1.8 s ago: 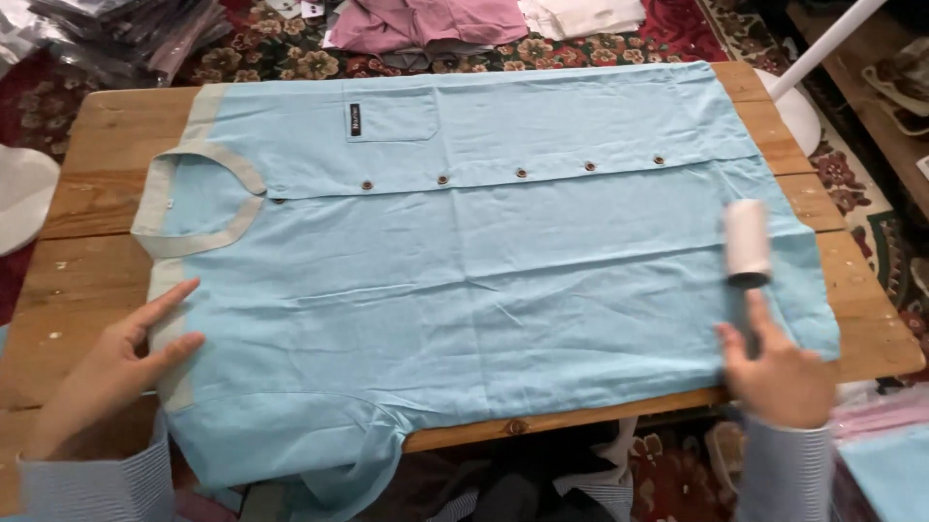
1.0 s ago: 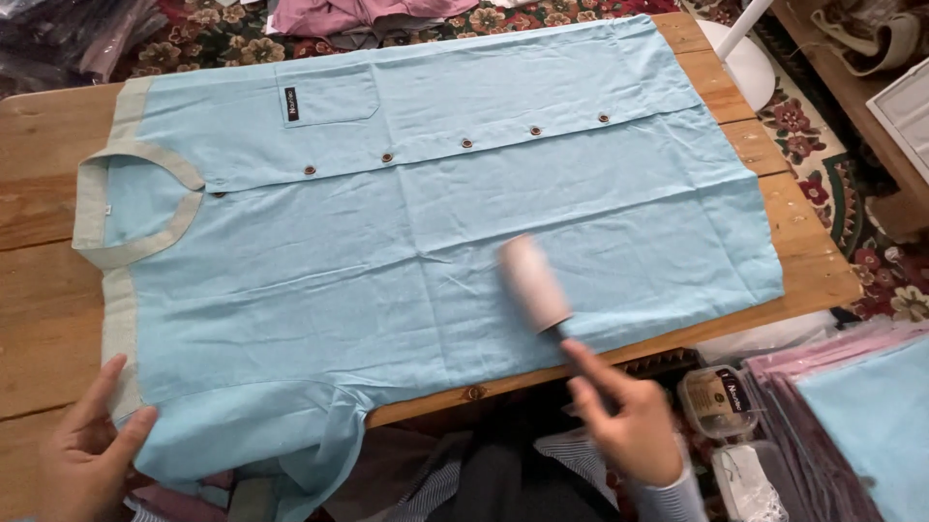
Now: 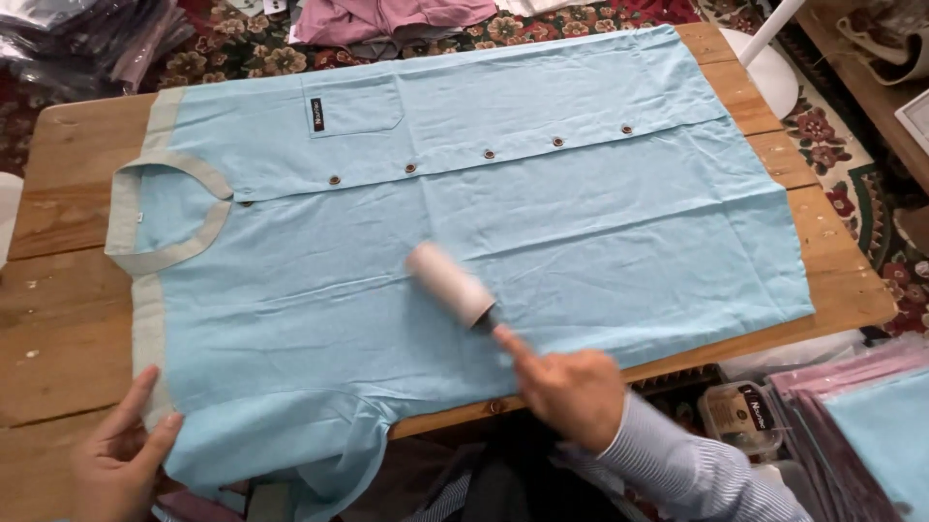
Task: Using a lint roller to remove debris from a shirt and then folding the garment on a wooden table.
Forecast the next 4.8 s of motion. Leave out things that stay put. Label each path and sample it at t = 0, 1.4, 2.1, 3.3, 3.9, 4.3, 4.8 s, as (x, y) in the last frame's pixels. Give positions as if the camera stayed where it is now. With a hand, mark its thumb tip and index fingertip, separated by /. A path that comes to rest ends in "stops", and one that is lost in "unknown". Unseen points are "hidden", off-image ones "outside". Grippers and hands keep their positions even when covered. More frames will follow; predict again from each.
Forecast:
lint roller with dark handle: (463, 297) (757, 168) (457, 276) (198, 342) (155, 285) (219, 308) (248, 322)
light blue shirt with grey collar: (443, 236) (443, 236) (443, 236) (363, 256) stops
left hand: (175, 430)/(152, 378) (180, 436)/(155, 380) (164, 419)/(126, 367) (158, 430)/outside (148, 429)/outside (147, 429)/outside (143, 432)/outside
right hand: (519, 358)/(506, 321) (775, 232)/(789, 198) (539, 273)/(507, 259) (322, 307)/(258, 301) (282, 278)/(221, 261) (343, 292)/(273, 273) (350, 299)/(292, 290)

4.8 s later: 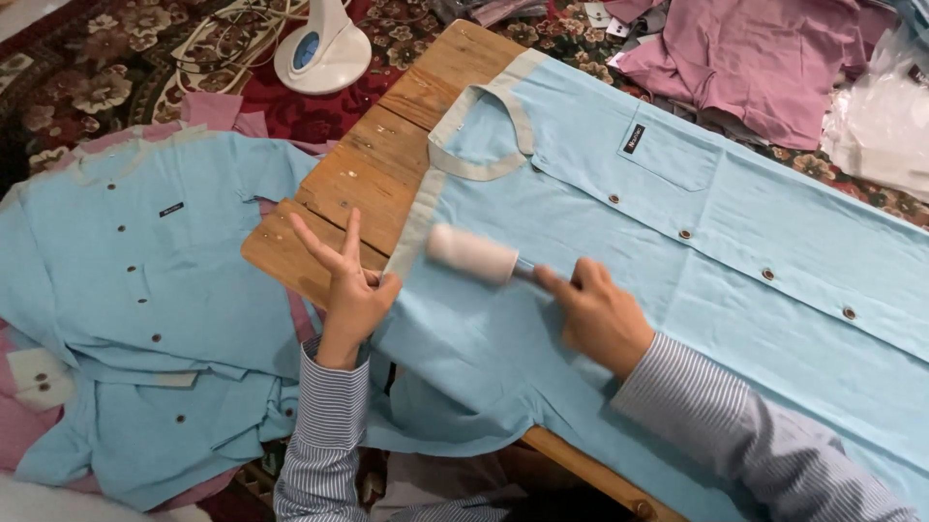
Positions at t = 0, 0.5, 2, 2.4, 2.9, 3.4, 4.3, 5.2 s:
lint roller with dark handle: (488, 260) (513, 281) (670, 332) (792, 370) (707, 489) (698, 521) (743, 391) (727, 488)
light blue shirt with grey collar: (660, 290) (658, 290) (656, 301) (667, 315) (668, 318) (661, 313) (673, 323) (665, 314)
left hand: (381, 279)/(288, 216) (390, 278)/(348, 209) (379, 275)/(286, 221) (368, 278)/(276, 225) (353, 277)/(257, 228) (349, 272)/(304, 225) (359, 287)/(310, 239) (360, 273)/(313, 237)
right hand: (567, 301)/(536, 262) (597, 320)/(561, 282) (714, 415)/(712, 367) (816, 468)/(834, 425) outside outside (755, 493)/(774, 443) outside

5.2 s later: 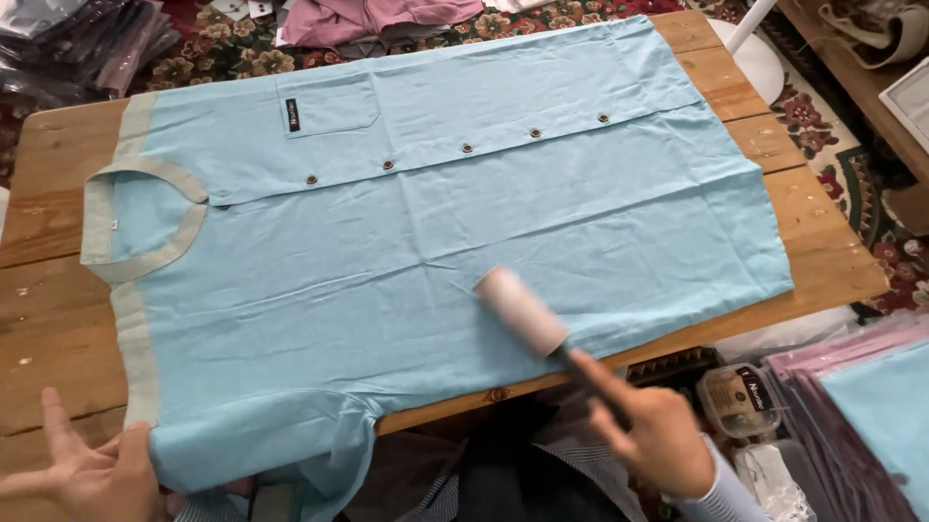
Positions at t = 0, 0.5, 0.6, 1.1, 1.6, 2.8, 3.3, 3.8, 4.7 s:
lint roller with dark handle: (537, 328) (790, 224) (770, 200) (859, 314) hidden hidden hidden hidden (617, 56)
light blue shirt with grey collar: (421, 236) (414, 243) (423, 239) (454, 278) (520, 363) (600, 391) (550, 339) (479, 267) (498, 280)
left hand: (123, 430)/outside (121, 417)/(40, 416) (153, 418)/(76, 398) outside/(54, 492) outside outside unknown
right hand: (601, 412)/(584, 354) (780, 294)/(792, 322) (749, 269)/(779, 278) (813, 319)/(837, 296) outside unknown

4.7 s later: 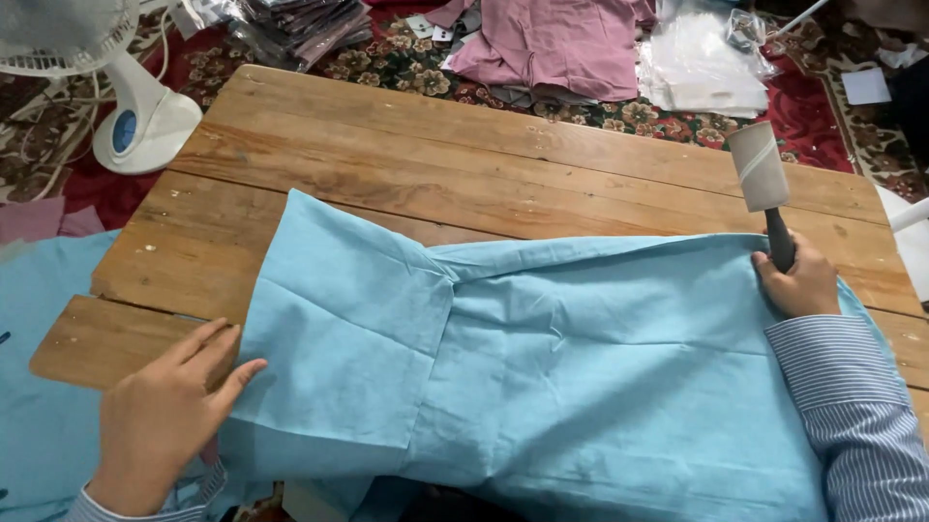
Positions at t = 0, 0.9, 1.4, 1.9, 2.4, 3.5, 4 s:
lint roller with dark handle: (764, 186) (772, 180) (784, 182) (789, 180) (791, 180) (642, 214) (533, 206)
light blue shirt with grey collar: (537, 362) (539, 356) (535, 344) (533, 349) (525, 345) (522, 329) (484, 326)
left hand: (250, 366)/(227, 339) (303, 98)/(280, 76) (281, 187)/(285, 168) (290, 225)/(281, 201) (232, 84)/(211, 66) (277, 297)/(247, 246) (263, 257)/(273, 210)
right hand: (761, 261)/(770, 235) (775, 249)/(790, 236) (788, 242)/(804, 248) (792, 241)/(809, 240) (791, 241)/(810, 246) (677, 267)/(703, 255) (573, 260)/(584, 243)

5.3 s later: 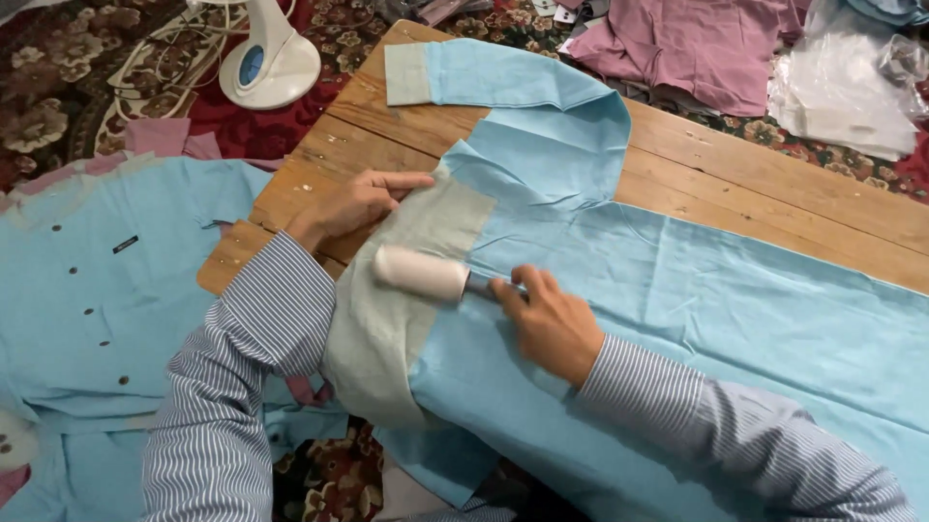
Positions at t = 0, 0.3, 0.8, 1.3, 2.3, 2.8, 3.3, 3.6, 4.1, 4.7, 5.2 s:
lint roller with dark handle: (438, 277) (430, 263) (434, 237) (466, 230) (627, 327) (652, 401) (716, 253) (749, 475) (770, 347) (855, 301) (890, 495)
left hand: (384, 208)/(423, 180) (392, 194)/(424, 179) (396, 161)/(415, 140) (415, 203)/(429, 154) (426, 250)/(441, 188) (423, 250)/(439, 188) (422, 243)/(437, 183) (418, 251)/(435, 191) (413, 256)/(428, 194) (380, 289)/(420, 195) (379, 284)/(416, 193)
right hand: (512, 304)/(499, 278) (499, 302)/(486, 277) (496, 284)/(487, 256) (533, 277)/(522, 248) (712, 366)/(681, 333) (753, 434)/(706, 395) (791, 312)/(768, 283) (861, 501)/(800, 454) (868, 395)/(834, 364) outside/(908, 330) outside

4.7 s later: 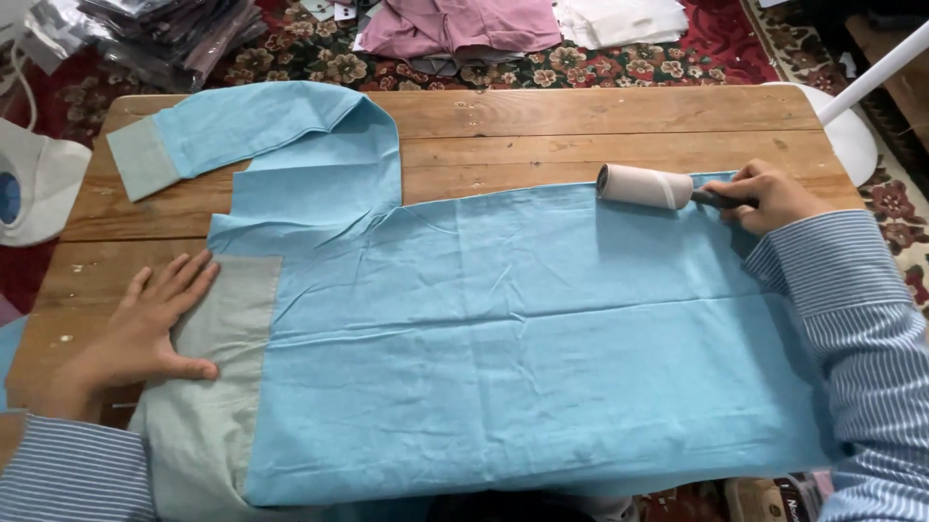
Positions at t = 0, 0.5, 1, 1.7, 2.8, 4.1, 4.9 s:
lint roller with dark handle: (662, 190) (745, 339) (741, 301) (785, 258) (864, 241) (565, 261) (515, 233)
left hand: (219, 382)/(218, 268) (224, 373)/(220, 263) (220, 373)/(212, 264) (232, 371)/(222, 266) (230, 371)/(223, 269) (219, 375)/(218, 277) (157, 441)/(111, 430)
right hand: (734, 219)/(706, 198) (831, 357)/(794, 333) (825, 332)/(793, 307) (867, 295)/(853, 275) outside (615, 330)/(609, 298) (576, 281)/(567, 239)

